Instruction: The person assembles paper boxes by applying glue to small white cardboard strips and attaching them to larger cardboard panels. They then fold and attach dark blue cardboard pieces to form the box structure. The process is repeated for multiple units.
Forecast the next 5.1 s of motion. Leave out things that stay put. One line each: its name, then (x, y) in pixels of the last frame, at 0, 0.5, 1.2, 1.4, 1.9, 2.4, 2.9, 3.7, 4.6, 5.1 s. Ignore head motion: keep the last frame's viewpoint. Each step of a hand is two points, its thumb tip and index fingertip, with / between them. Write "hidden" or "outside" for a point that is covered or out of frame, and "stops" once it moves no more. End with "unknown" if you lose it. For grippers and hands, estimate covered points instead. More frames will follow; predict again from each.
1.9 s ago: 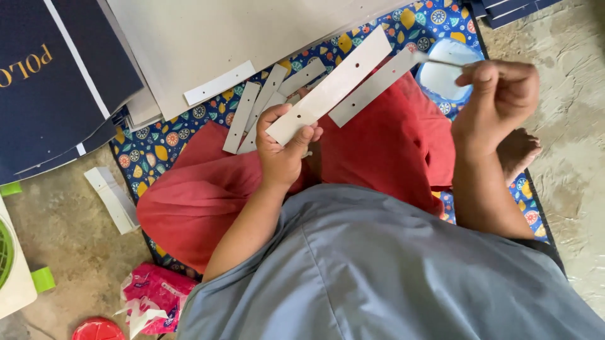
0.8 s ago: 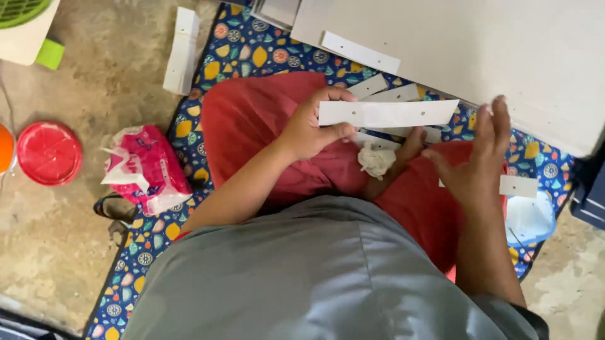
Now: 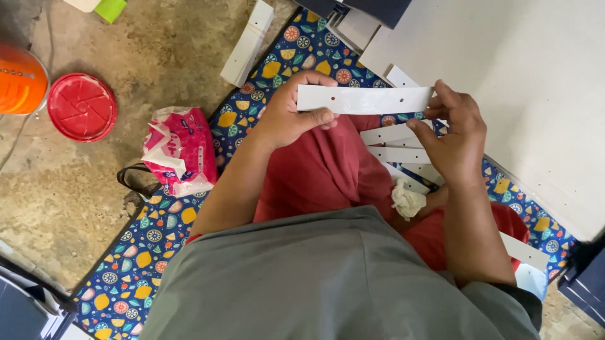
white cardboard strip with two holes: (367, 99) (356, 90) (370, 95) (385, 90) (443, 127) (531, 157) (459, 129) (493, 145) (491, 158) (488, 202)
crumpled white tissue: (408, 200) (408, 200) (408, 200) (408, 200) (408, 200) (408, 200) (408, 200) (435, 172) (442, 139) hidden
left hand: (334, 114)/(335, 84) (325, 97)/(317, 77) (341, 98)/(340, 58) (351, 97)/(350, 61) (419, 134)/(429, 93) (520, 158)/(534, 139) (452, 137)/(465, 123) (429, 175)/(441, 171) (468, 168)/(464, 164) (482, 161)/(514, 158)
right hand: (411, 119)/(441, 82) (413, 100)/(421, 92) (421, 115)/(422, 107) (413, 120)/(460, 79) (461, 156)/(481, 135) (549, 196)/(561, 189) (460, 144)/(477, 129) (509, 151)/(507, 127) (508, 186)/(486, 156) (508, 215)/(470, 186)

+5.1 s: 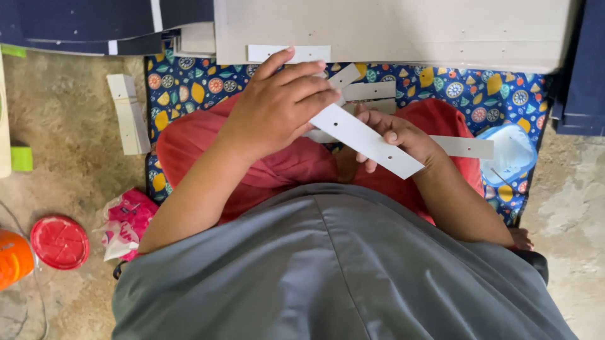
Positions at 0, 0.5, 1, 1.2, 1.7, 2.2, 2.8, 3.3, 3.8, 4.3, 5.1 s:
white cardboard strip with two holes: (361, 138) (365, 117) (398, 110) (433, 112) (601, 44) (567, 31) (474, 45) (468, 46) stops
large grey cardboard panel: (392, 30) (392, 30) (392, 30) (392, 30) (392, 30) (392, 30) (392, 30) (392, 30) (392, 30) (392, 30) outside
left hand: (320, 110)/(336, 92) (317, 121)/(322, 95) (358, 116)/(365, 91) (398, 105)/(407, 87) (405, 51)/(421, 18) (403, 45)/(407, 35) (430, 47)/(456, 32) (425, 54)/(445, 44) stops
right hand: (392, 137)/(358, 126) (457, 78)/(447, 67) (418, 120)/(426, 86) (444, 121)/(459, 98) (574, 68)/outside (564, 50)/(590, 19) (484, 60)/(487, 33) (480, 59)/(483, 34) (506, 45)/(517, 35) (498, 46)/(509, 42) (497, 47)/(509, 40)

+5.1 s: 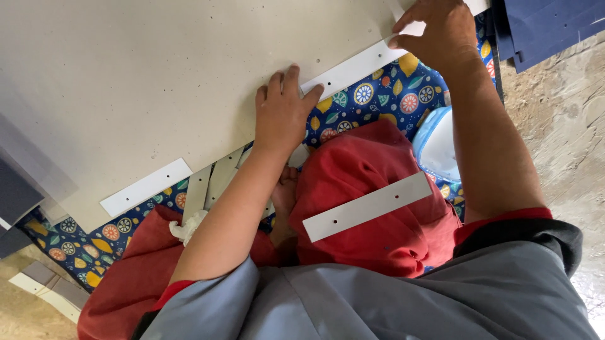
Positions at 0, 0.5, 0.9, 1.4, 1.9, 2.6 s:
white cardboard strip with two holes: (354, 69) (352, 53) (352, 55) (352, 57) (346, 58) (353, 60)
large grey cardboard panel: (173, 74) (167, 62) stops
left hand: (303, 104)/(316, 86) (301, 93)/(314, 72) stops
right hand: (390, 42)/(398, 28) (384, 30)/(396, 16) (380, 29)/(393, 15) (382, 37)/(395, 19) (329, 63)/(356, 17) (365, 51)/(387, 24)

